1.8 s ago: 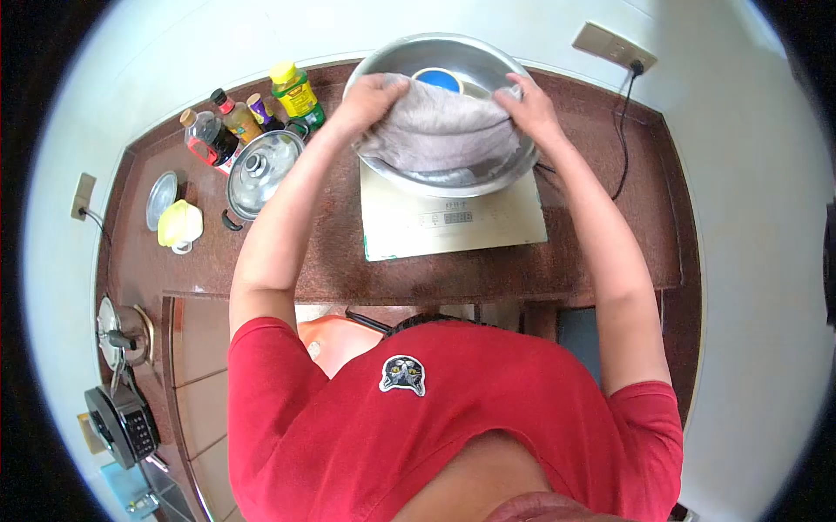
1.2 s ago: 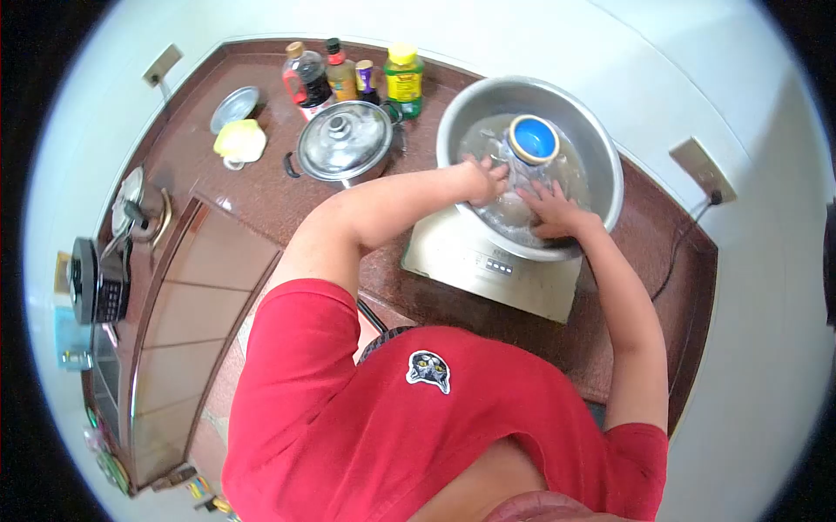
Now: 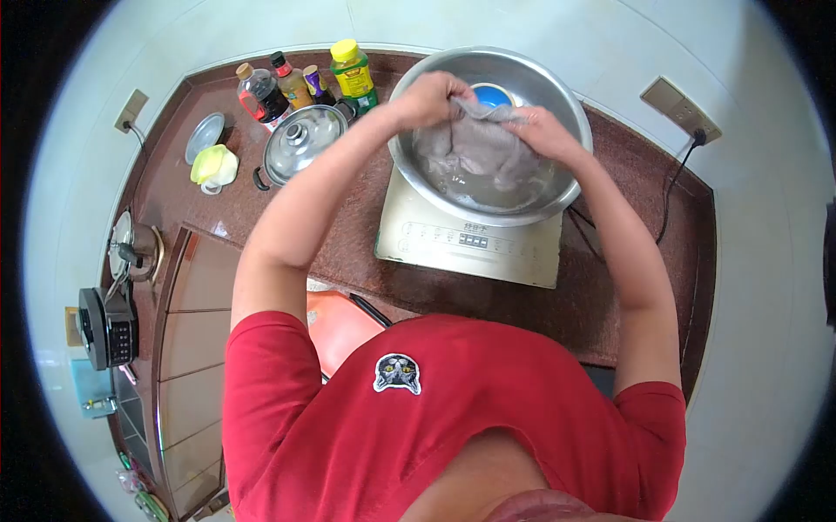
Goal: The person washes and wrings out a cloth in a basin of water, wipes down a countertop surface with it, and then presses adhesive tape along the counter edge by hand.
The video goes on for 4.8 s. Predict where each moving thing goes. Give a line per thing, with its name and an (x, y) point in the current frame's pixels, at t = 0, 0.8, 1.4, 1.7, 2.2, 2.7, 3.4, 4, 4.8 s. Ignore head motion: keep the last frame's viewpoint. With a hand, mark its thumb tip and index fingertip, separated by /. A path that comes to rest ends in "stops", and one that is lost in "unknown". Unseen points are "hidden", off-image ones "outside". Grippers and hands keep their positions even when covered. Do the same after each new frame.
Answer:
grey cloth: (481, 146) (472, 152) (487, 145) (496, 164) (497, 165) (505, 125) (498, 142) (502, 147) (512, 142)
left hand: (457, 114)/(472, 103) (451, 123)/(479, 142) (487, 119)/(503, 119) (481, 143)/(488, 145) (472, 144)/(483, 160) (482, 122)/(499, 121) (484, 123)/(497, 124) (497, 126)/(497, 110) (506, 121)/(490, 90)
right hand: (503, 128)/(494, 118) (469, 141)/(467, 145) (487, 105)/(494, 116) (504, 133)/(520, 151) (509, 178)/(505, 155) (521, 105)/(515, 96) (490, 118)/(501, 111) (501, 120)/(489, 119) (514, 110)/(501, 122)

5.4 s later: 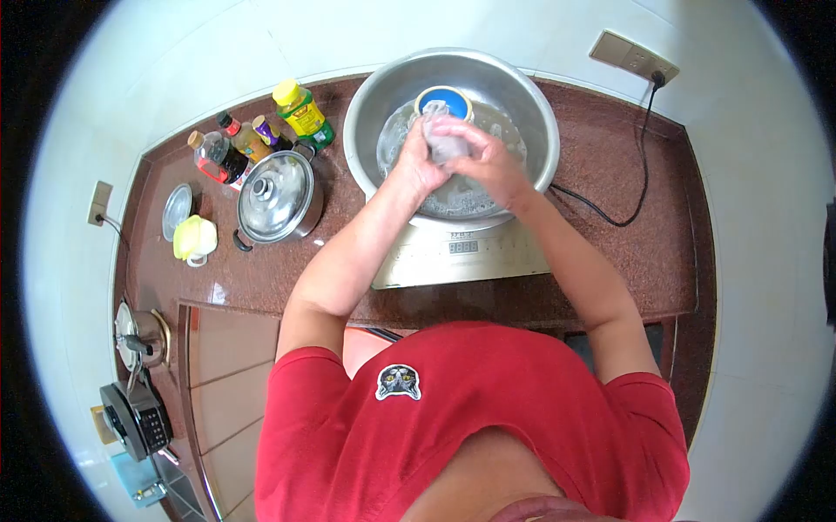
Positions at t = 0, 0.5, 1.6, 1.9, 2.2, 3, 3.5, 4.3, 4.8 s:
grey cloth: (445, 138) (463, 126) (479, 113) (589, 246) (640, 384) (598, 446) (591, 456) (608, 464) (635, 457)
left hand: (418, 114)/(446, 111) (424, 117)/(456, 119) (420, 91)/(417, 88) (593, 207)/(586, 194) (642, 349)/(648, 334) (593, 444)/(614, 432) (590, 446)/(611, 437) (585, 458)/(604, 445) (583, 463)/(600, 450)
right hand: (456, 156)/(442, 130) (495, 118)/(437, 112) (498, 104)/(489, 93) (636, 263)/(630, 245) (660, 414)/(661, 404) (616, 451)/(629, 446) (589, 465)/(599, 466) (610, 461)/(620, 462) (628, 458)/(635, 459)

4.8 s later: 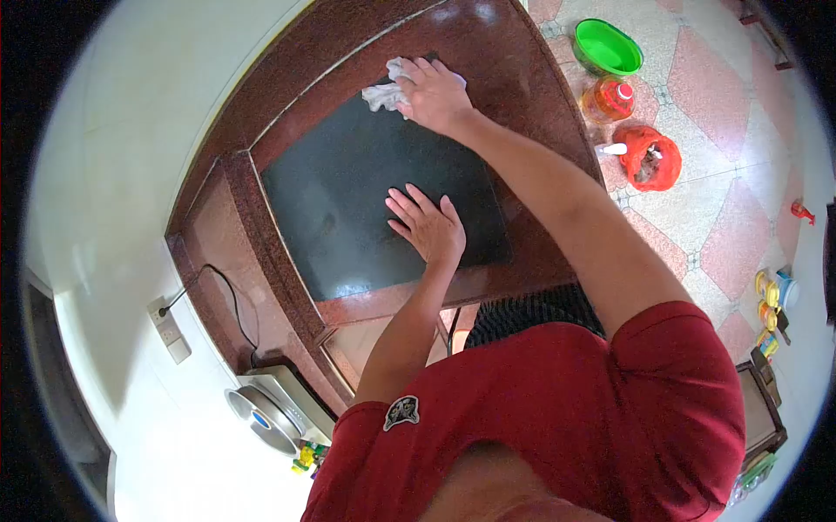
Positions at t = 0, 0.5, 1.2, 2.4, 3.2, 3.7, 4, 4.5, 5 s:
grey cloth: (396, 89) (397, 75) (430, 129) (433, 147) (454, 136) (455, 132) (452, 130) stops
right hand: (401, 107)/(402, 81) (407, 84)/(404, 62) (451, 151)/(443, 126) (423, 95)/(421, 88) (440, 82)/(445, 68) (429, 65)/(433, 54) (422, 58)/(429, 48) (424, 56)/(430, 52) (420, 68)/(427, 57)

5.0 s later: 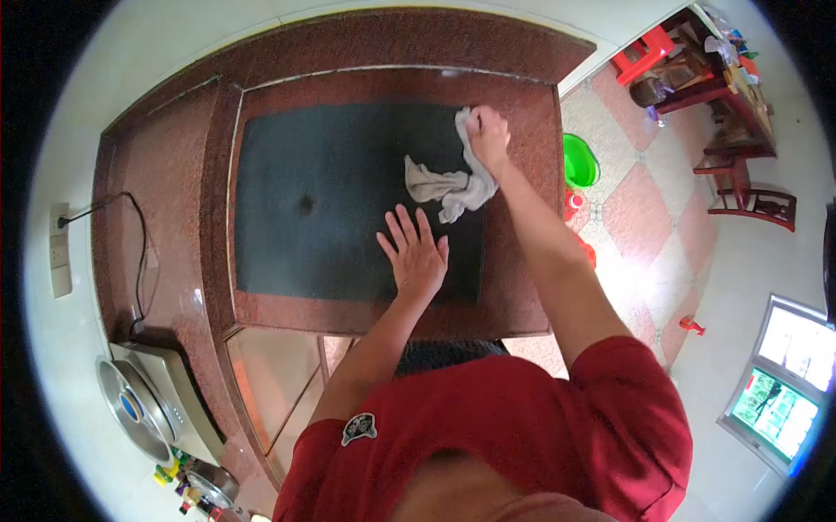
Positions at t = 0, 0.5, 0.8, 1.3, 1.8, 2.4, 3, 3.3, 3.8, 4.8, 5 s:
grey cloth: (457, 183) (458, 179) (458, 176) (458, 180) (456, 176) (450, 186) (450, 201) (455, 217) (468, 172) (450, 238) (450, 238)
right hand: (469, 118)/(479, 113) (461, 127)/(477, 108) (468, 101)/(476, 101) (462, 119)/(472, 110) (478, 109)/(484, 105) (434, 121)/(437, 95) (413, 172)/(422, 137) (464, 187)/(480, 156) (473, 119)/(477, 107) (445, 179)/(450, 148) (449, 138)/(467, 109)

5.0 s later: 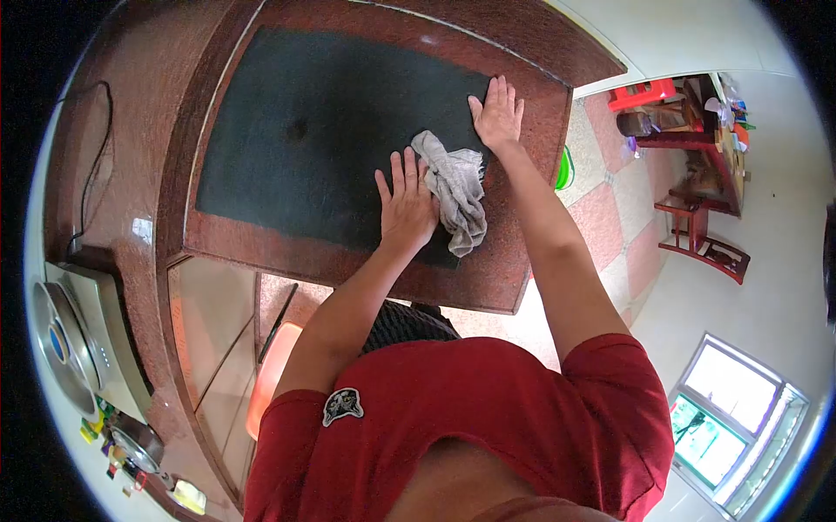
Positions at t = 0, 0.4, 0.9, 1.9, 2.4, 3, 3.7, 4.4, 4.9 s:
grey cloth: (455, 189) (455, 189) (434, 189) (457, 118) (458, 99) (459, 130) (460, 118) (429, 159) (423, 91)
left hand: (434, 196)/(421, 161) (433, 196)/(420, 160) (410, 191)/(399, 157) (411, 191)/(398, 158) (403, 195)/(399, 162) (413, 189)/(402, 157) stops
right hand: (469, 101)/(494, 80) (416, 105)/(439, 72) (423, 227)/(426, 190) (454, 95)/(453, 74) (420, 68)/(435, 54) (446, 97)/(460, 73) (448, 88)/(442, 68) (414, 143)/(412, 116) (418, 54)/(425, 39)

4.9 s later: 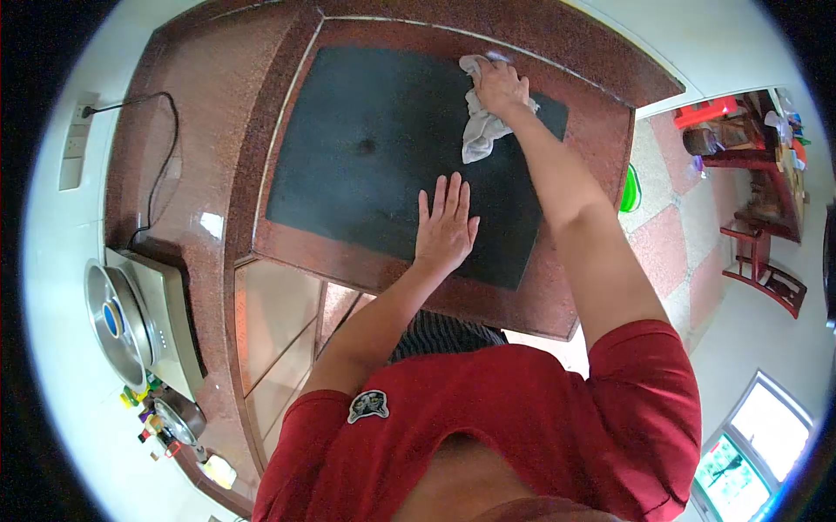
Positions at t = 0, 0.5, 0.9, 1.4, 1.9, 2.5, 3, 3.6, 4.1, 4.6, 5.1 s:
grey cloth: (486, 115) (488, 186) (452, 112) (456, 117) (488, 250) (513, 161) (485, 243) (468, 241) (452, 247) (424, 225) (469, 227)
left hand: (475, 218)/(463, 185) (473, 220)/(466, 192) (476, 221)/(473, 187) (478, 217)/(475, 186) (471, 220)/(475, 185) (479, 210)/(476, 179) (465, 223)/(473, 189) (409, 190)/(415, 162) (412, 192)/(415, 161) (408, 189)/(415, 162) (449, 218)/(468, 185)
right hand: (478, 77)/(483, 62) (476, 167)/(475, 137) (451, 83)/(451, 61) (476, 90)/(471, 73) (504, 240)/(503, 216) (539, 143)/(548, 127) (495, 247)/(513, 227) (498, 244)/(510, 223) (450, 234)/(476, 218) (437, 233)/(445, 235) (514, 189)/(500, 178)

